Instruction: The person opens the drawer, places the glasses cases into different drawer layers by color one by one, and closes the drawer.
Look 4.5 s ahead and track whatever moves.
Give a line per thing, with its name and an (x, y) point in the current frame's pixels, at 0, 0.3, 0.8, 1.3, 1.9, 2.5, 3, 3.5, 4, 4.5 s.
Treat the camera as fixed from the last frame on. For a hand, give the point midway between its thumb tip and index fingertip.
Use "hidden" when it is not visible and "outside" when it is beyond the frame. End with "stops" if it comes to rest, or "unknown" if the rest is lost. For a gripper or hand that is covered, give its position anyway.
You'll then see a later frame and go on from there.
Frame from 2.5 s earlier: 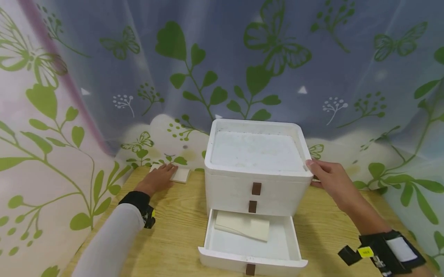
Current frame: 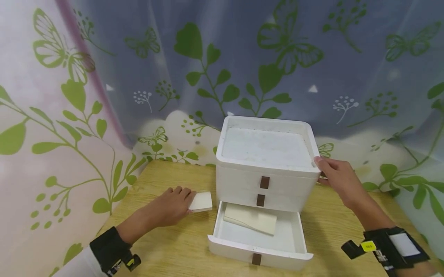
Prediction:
cream glasses case: (190, 203) (193, 205) (218, 210) (250, 221) (254, 230) (252, 234) stops
left hand: (195, 198) (198, 201) (223, 207) (252, 217) (257, 227) (253, 232) (253, 231) (253, 227) (258, 229) (254, 256)

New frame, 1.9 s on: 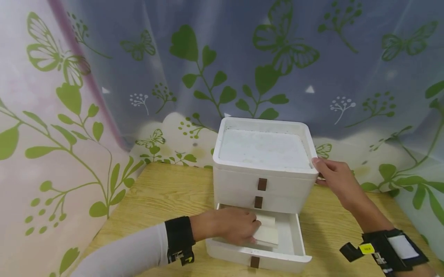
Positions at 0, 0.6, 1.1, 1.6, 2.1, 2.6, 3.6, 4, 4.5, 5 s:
left hand: (255, 229) (251, 234) (251, 233) (251, 230) (256, 231) (252, 259) (250, 264) (256, 263) (256, 261) (258, 255)

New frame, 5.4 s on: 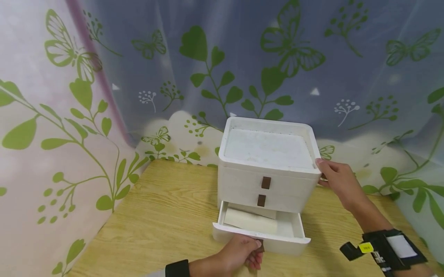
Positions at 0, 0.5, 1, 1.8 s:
white plastic drawer with brown tab: (260, 233) (260, 227) (260, 220) (259, 214)
left hand: (260, 245) (260, 236) (260, 226) (259, 215)

